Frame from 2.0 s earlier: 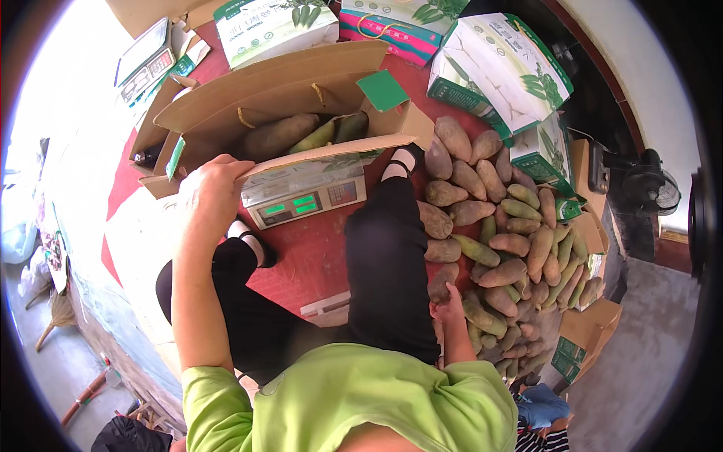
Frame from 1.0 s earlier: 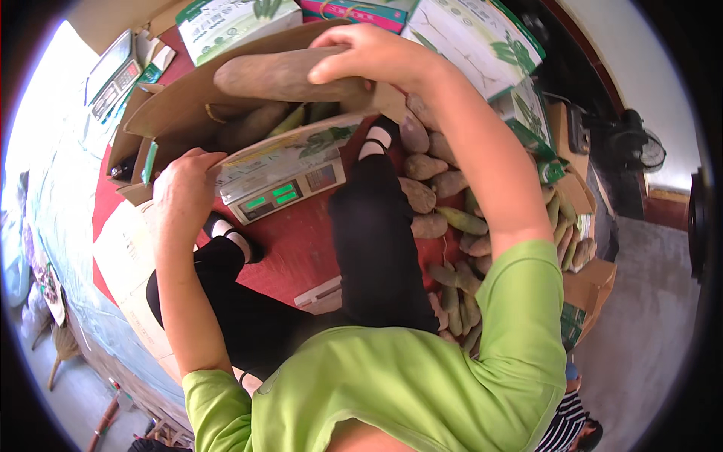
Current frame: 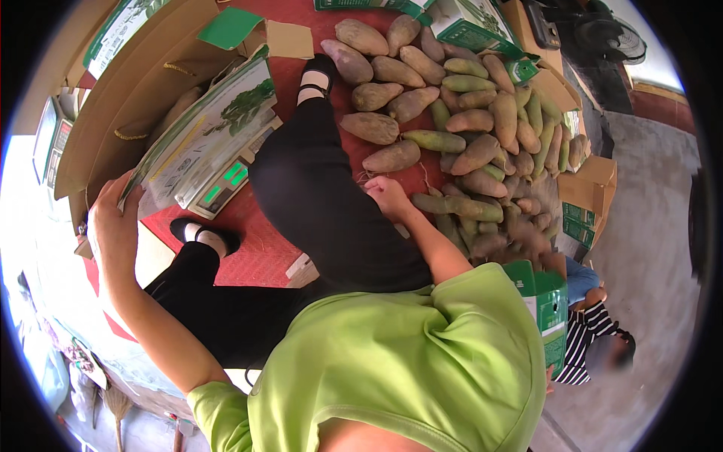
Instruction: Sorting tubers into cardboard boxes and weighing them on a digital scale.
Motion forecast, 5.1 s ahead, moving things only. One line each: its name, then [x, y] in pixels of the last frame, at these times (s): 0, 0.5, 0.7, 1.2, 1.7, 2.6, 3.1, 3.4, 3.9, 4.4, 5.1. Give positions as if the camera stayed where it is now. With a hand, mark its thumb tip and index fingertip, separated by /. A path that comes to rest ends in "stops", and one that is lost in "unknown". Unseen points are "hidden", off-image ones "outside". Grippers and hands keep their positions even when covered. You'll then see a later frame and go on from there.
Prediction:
green and white cardboard box: [175, 119] [178, 115] [178, 118] [170, 118] [164, 117] [170, 124] [176, 125] [180, 117] [177, 125] [172, 126] [165, 131]
knobbly green tuber: [437, 205] [437, 205] [437, 205] [432, 198] [410, 105] [198, 104] stops
tapered green tuber: hidden hidden hidden hidden hidden hidden hidden hidden hidden [423, 174] [228, 21]
left hand: [134, 188]/[131, 174] [134, 189]/[131, 174] [135, 190]/[132, 175] [141, 195]/[139, 178] [145, 199]/[147, 183] [143, 192]/[142, 175] [138, 194]/[136, 180] [138, 190]/[135, 178] [144, 191]/[141, 178] stops
right hand: [368, 191]/[367, 186] [418, 201]/[418, 204] [454, 210]/[449, 221] [457, 189]/[461, 196] [443, 111]/[458, 99] [401, 71]/[397, 66] [429, 188]/[428, 186] [403, 228]/[404, 216] [393, 234]/[393, 222] [412, 184]/[419, 167] [175, 51]/outside

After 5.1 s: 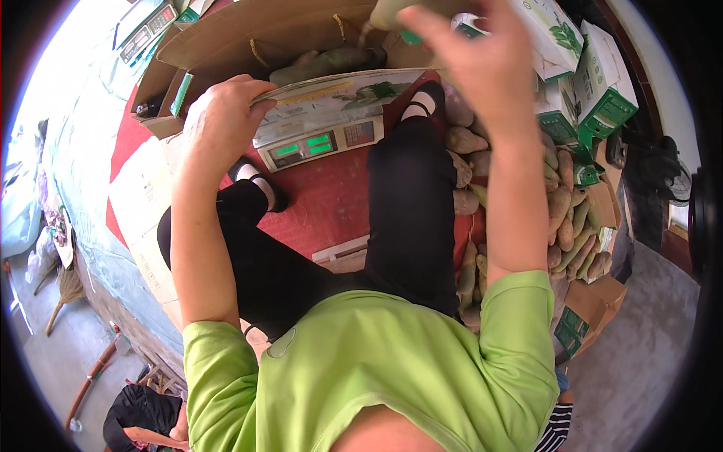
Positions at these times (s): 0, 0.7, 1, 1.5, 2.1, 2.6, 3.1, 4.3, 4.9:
green and white cardboard box: [299, 68] [307, 65] [306, 66] [315, 64] [303, 59] [299, 59] [305, 58] [138, 254] [215, 303]
tapered green tuber: [398, 14] [336, 39] [336, 39] [336, 39] [336, 39] [336, 39] [336, 39] [336, 39] hidden
left hand: [266, 102]/[269, 89] [259, 82]/[263, 66] [264, 83]/[265, 67] [249, 76]/[253, 60] [120, 81]/[118, 76] [162, 104]/[173, 109] [185, 80]/[200, 95] [120, 311]/[133, 291] [175, 343]/[187, 338]
right hand: [424, 21]/outside [459, 194]/[460, 189] [454, 228]/[454, 226] [446, 247]/[447, 245] [470, 116]/[467, 111] [439, 81]/[434, 77] [437, 31]/[425, 40] [141, 188]/[161, 172] [201, 256]/[202, 244]

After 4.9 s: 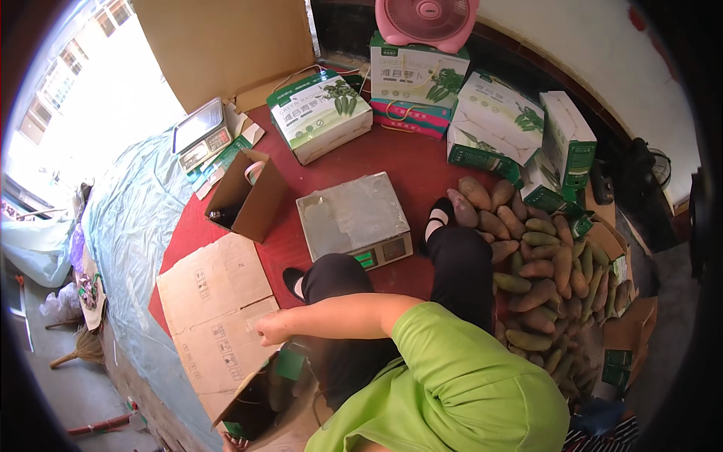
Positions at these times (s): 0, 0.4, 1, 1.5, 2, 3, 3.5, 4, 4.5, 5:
green and white cardboard box: [265, 395] [273, 380] stops
green and white cardboard box: [567, 138] [567, 138] [567, 138] [567, 138] [567, 138] [566, 137] [561, 137] [575, 126] [555, 91] [401, 149]
left hand: [214, 430]/[226, 429] [164, 387]/[164, 382] [375, 212]/[378, 204] [373, 230]/[374, 221] [377, 234]/[378, 225] [372, 242]/[373, 234] [376, 245]/[376, 237] [382, 238]/[381, 229] [363, 213]/[363, 199] [282, 174]/[281, 166]
right hand: [266, 345]/[265, 337] [267, 272]/[263, 266] [460, 181]/[457, 179] [511, 190]/[510, 188] [564, 168]/[574, 167] [568, 184]/[573, 184] [569, 176]/[578, 183] [598, 119]/[610, 120] [617, 94]/[608, 76] [426, 135]/[426, 110]

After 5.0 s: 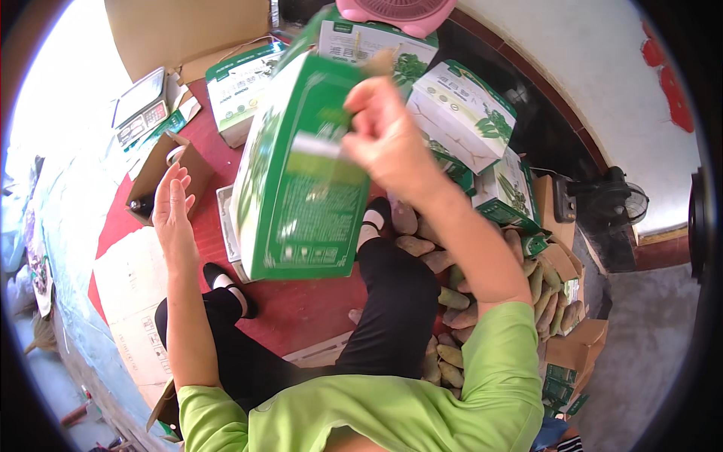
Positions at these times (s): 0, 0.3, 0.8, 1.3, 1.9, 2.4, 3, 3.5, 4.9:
green and white cardboard box: [305, 164] [252, 205] [234, 176] [249, 186] [270, 189] [276, 202] [272, 201] stops
left hand: [175, 180]/[182, 165] [149, 187]/[143, 169] [150, 191]/[135, 166] [260, 246]/[250, 209] [243, 235]/[246, 228] [241, 244]/[255, 227] [237, 245]/[253, 225] [241, 250]/[254, 230] [237, 247]/[250, 234]
right hand: [350, 143]/[353, 108] [283, 218]/[280, 206] [334, 212]/[329, 213] [350, 191]/[350, 177] [363, 185]/[359, 172] [416, 281]/[418, 273] [387, 350]/[393, 344] [392, 355]/[393, 345] [343, 201]/[341, 177]

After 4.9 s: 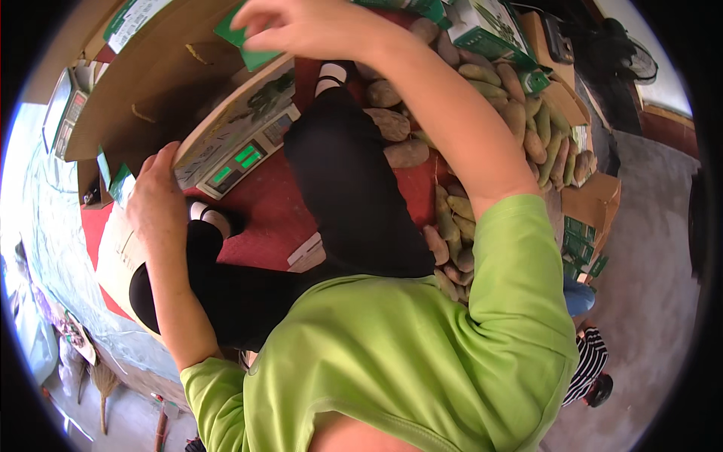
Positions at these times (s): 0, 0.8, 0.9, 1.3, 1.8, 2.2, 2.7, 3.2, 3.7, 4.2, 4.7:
green and white cardboard box: [186, 102] [196, 100] [198, 98] [195, 90] [183, 93] [179, 97] [174, 101] [189, 89] [194, 91] [206, 86] [210, 80]
plump green tuber: [478, 212] [478, 212] [478, 212] [481, 210] [456, 189] [441, 43] [176, 69] hidden hidden hidden hidden
right hand: [258, 50]/[250, 27] [460, 216]/[460, 202] [459, 212]/[458, 195] [454, 214]/[452, 208] [455, 179]/[467, 167] [469, 53]/[484, 35] [187, 79]/[185, 50] [410, 57]/[410, 47] [447, 193]/[449, 191] [425, 188]/[431, 185] [413, 184]/[420, 182]

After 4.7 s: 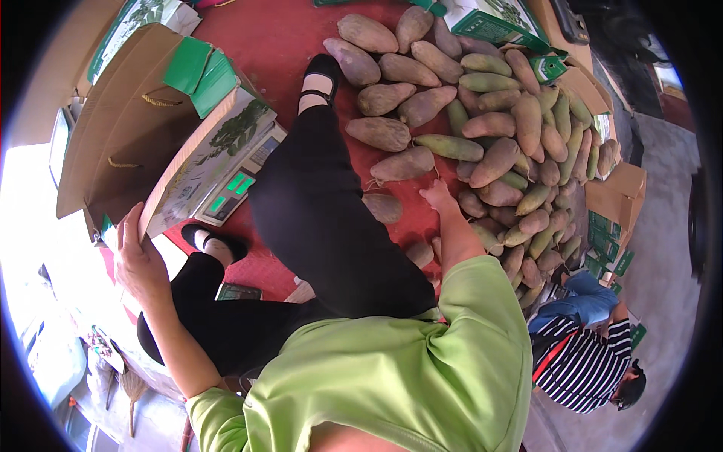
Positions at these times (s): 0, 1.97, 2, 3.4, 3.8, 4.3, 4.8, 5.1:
green and white cardboard box: [167, 136] [137, 169] [140, 166] [153, 138] [139, 154] [130, 167] [127, 168] [140, 162]
green tuber with long root: hidden [134, 171] [150, 168] hidden hidden hidden hidden hidden
long reddish-brown tuber: hidden hidden hidden [507, 173] [501, 181] [438, 90] [111, 133] [169, 152]
left hand: [138, 236]/[137, 207] [144, 231]/[145, 206] [144, 231]/[145, 206] [140, 235]/[141, 206] [149, 236]/[148, 207] [154, 232]/[151, 207] [153, 232]/[149, 207] [145, 233]/[146, 206]
right hand: [421, 188]/[428, 184] [87, 91]/[88, 84] [108, 80]/[108, 73] [504, 169]/[511, 179] [508, 177]/[499, 184] [475, 126]/[462, 118] [116, 113]/[129, 86] [153, 97]/[159, 66]

